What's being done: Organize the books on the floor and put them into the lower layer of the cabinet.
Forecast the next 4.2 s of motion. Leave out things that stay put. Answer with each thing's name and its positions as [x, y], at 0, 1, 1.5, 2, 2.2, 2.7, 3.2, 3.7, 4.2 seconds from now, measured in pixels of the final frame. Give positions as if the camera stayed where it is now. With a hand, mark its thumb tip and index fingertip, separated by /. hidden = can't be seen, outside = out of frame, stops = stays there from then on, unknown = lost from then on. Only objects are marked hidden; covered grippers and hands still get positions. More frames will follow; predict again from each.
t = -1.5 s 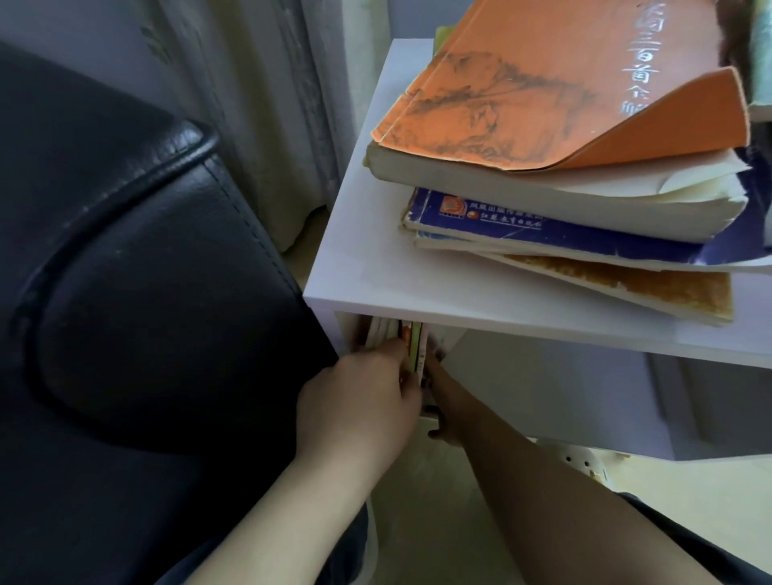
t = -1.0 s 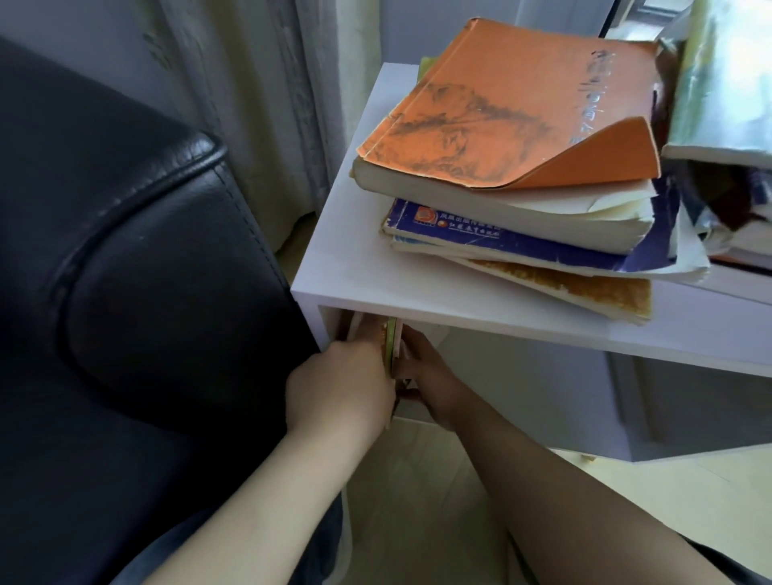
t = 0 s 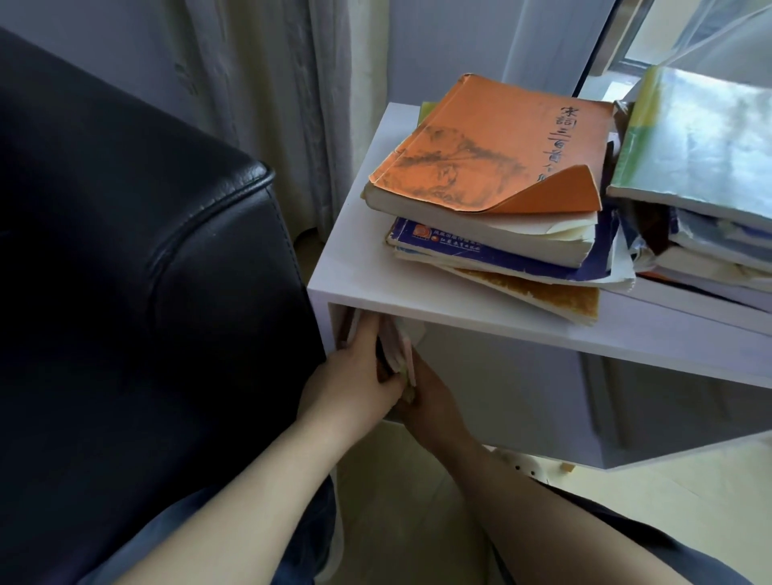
thick orange poetry book: [497, 151] [497, 151] [497, 151] [497, 151] [497, 151] [497, 151] [493, 150] [492, 152] [520, 131]
left hand: [403, 364]/[388, 297] [395, 352]/[395, 316] [389, 376]/[398, 311] [379, 379]/[364, 341] [409, 357]/[409, 318] [546, 225]/[543, 132] [533, 250]/[528, 187] [509, 229]/[547, 171] [517, 185]/[499, 136]
right hand: [374, 395]/[389, 331] [387, 395]/[402, 334] [414, 418]/[425, 345] [436, 403]/[433, 377] [471, 356]/[461, 342] [710, 194]/[731, 123] [608, 229]/[645, 177] [611, 233]/[646, 179] [607, 211]/[659, 158]

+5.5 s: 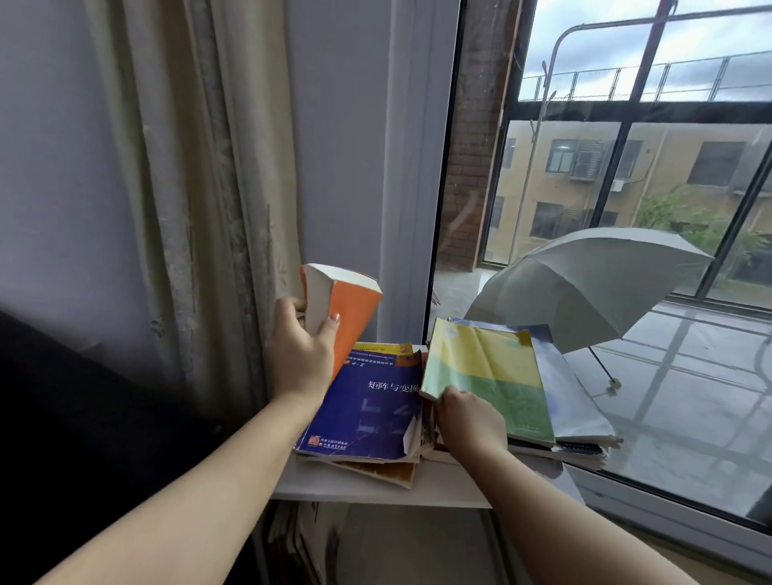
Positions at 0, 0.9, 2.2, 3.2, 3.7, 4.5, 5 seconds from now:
thick orange poetry book: [340, 316] [359, 389] [370, 579] outside outside outside outside
left hand: [332, 303]/[306, 300] [343, 426]/[345, 414] [258, 549]/[266, 521] [318, 548]/[306, 557] [291, 542]/[289, 559] [343, 556]/[332, 545] [324, 544]/[327, 511]
right hand: [453, 403]/[450, 402] [397, 412]/[391, 405] outside outside [463, 572]/[456, 552] outside/[361, 582] outside

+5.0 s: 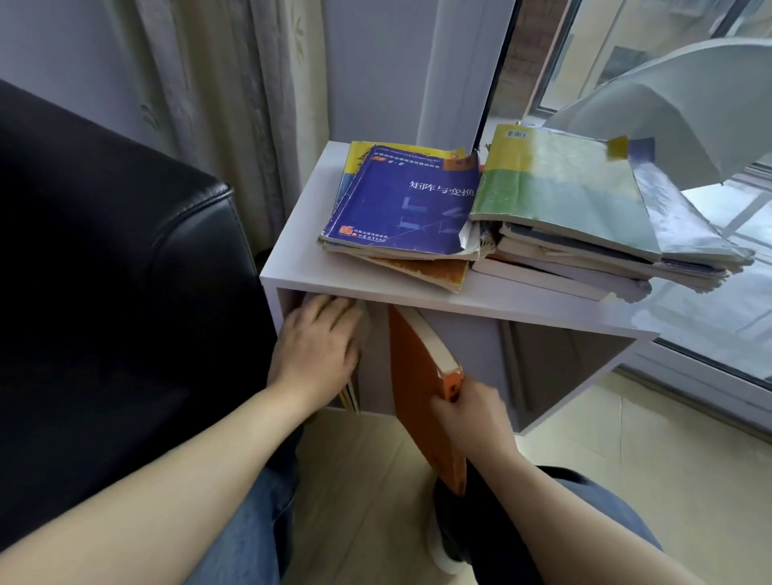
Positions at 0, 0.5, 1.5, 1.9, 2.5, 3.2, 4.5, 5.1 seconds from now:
thick orange poetry book: [427, 392] [384, 359] [364, 352] stops
purple math textbook: [407, 203] [407, 203] [407, 203] [407, 203] [407, 203] [407, 203] [411, 194] [365, 42]
left hand: [352, 340]/[356, 312] [336, 352]/[350, 320] [337, 348]/[347, 316] [338, 350]/[348, 324] [328, 356]/[324, 312] [394, 260]/[410, 233] [409, 248]/[416, 205] [320, 64]/[325, 77]
right hand: [434, 391]/[443, 408] [378, 339]/[381, 336] [342, 366]/[343, 337] [333, 363]/[351, 304] [356, 363]/[365, 333] [496, 234]/[477, 220] [499, 180]/[512, 176] [518, 185]/[519, 180]

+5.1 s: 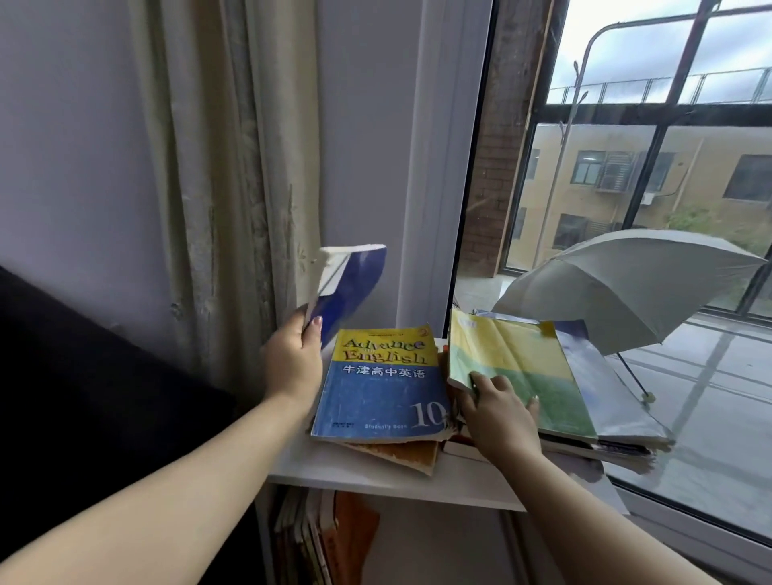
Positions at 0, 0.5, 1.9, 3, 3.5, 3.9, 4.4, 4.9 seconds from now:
purple math textbook: [344, 289] [371, 378] [357, 422] [294, 246] hidden hidden hidden hidden
green and yellow English 8 textbook: [519, 374] [517, 372] [378, 370] [376, 284] [356, 305] [388, 357] [400, 579] outside
left hand: [311, 313]/[315, 315] [367, 422]/[374, 394] [337, 417]/[323, 411] [323, 340]/[327, 308] [321, 319]/[320, 309] [334, 381]/[338, 365] outside/[347, 557] outside
right hand: [466, 381]/[470, 372] [475, 372]/[470, 377] [413, 401]/[414, 395] [394, 308]/[400, 302] [375, 334]/[376, 326] [411, 397]/[410, 382] outside outside

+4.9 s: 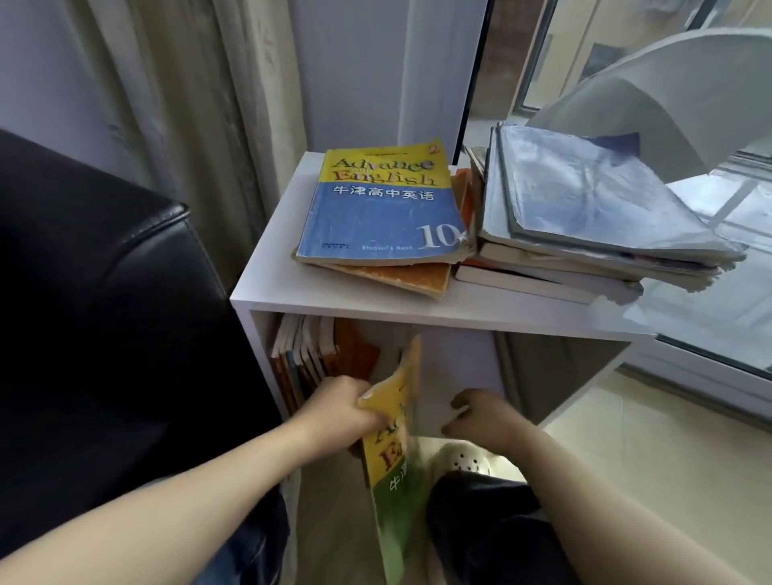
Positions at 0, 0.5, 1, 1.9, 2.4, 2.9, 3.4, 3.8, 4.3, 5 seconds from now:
purple math textbook: hidden [411, 391] [410, 376] [350, 364] [349, 379] [356, 395] [358, 413] hidden hidden hidden
green and yellow English 8 textbook: [393, 458] [423, 402] [430, 396] [369, 366] [366, 369] [367, 373] [363, 366] stops
left hand: [391, 414]/[382, 419] [418, 361]/[413, 377] [382, 337]/[387, 341] [344, 372]/[335, 317] [351, 380]/[339, 317] [345, 376]/[344, 334] [378, 260]/[386, 258] [424, 251]/[392, 239] [426, 248]/[401, 233] [428, 246]/[403, 233]
right hand: [439, 431]/[450, 401] [394, 426]/[417, 414] [418, 383]/[427, 373] [350, 372]/[357, 371] [346, 389]/[355, 370] [383, 374]/[379, 373] [455, 270]/[439, 253] [514, 206]/[527, 194] [542, 215]/[535, 210] [464, 217]/[509, 203]

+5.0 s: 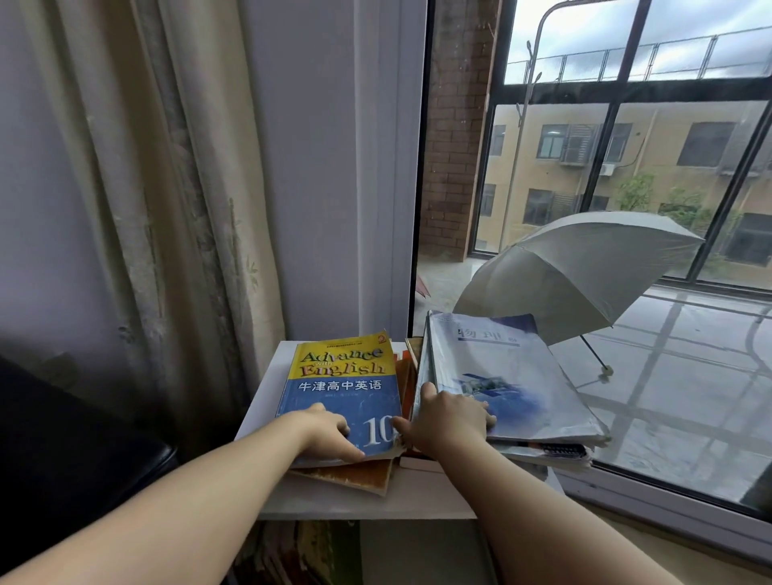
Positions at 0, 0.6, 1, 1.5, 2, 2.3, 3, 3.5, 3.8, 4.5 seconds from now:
white and blue physics textbook: [509, 376] [507, 375] [516, 378] [450, 379] [380, 387] [373, 393] [352, 354] [358, 296] [377, 268] [333, 314]
gray-blue textbook: [425, 368] [425, 368] [446, 371] [360, 371] [288, 441] [284, 441] [333, 443] [291, 235] [273, 238] [317, 203]
left hand: [367, 449]/[352, 428] [371, 402]/[359, 418] [439, 388]/[427, 396] [314, 363]/[316, 377] [288, 419]/[288, 429] [305, 407]/[302, 418] [299, 341]/[292, 352] [267, 316]/[247, 320] [274, 321]/[260, 310] [258, 299]/[256, 295]
right hand: [396, 418]/[433, 397] [460, 405]/[445, 379] [483, 394]/[477, 356] [390, 367]/[394, 363] [336, 425]/[333, 395] [381, 401]/[408, 375] [367, 383]/[387, 357] [361, 316]/[372, 327] [377, 300]/[388, 294] [342, 270]/[354, 265]

